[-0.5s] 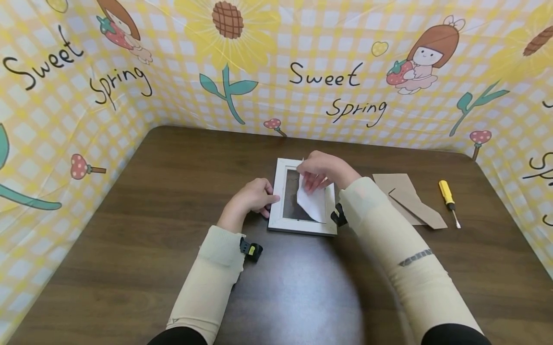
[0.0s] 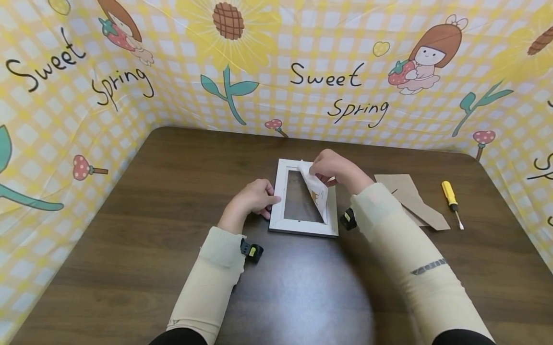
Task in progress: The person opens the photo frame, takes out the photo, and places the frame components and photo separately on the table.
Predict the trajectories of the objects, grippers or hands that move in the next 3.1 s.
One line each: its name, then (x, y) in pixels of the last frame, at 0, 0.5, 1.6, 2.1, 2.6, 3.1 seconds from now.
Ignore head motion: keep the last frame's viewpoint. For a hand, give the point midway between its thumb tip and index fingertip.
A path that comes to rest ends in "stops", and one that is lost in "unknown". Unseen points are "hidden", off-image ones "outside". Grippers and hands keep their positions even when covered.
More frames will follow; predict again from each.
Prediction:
white photo with potted plant print: (316, 191) (319, 189) (341, 170) (365, 176) (360, 195) (359, 202)
right hand: (305, 174) (305, 172) (343, 154) (368, 165) (363, 186) (363, 194)

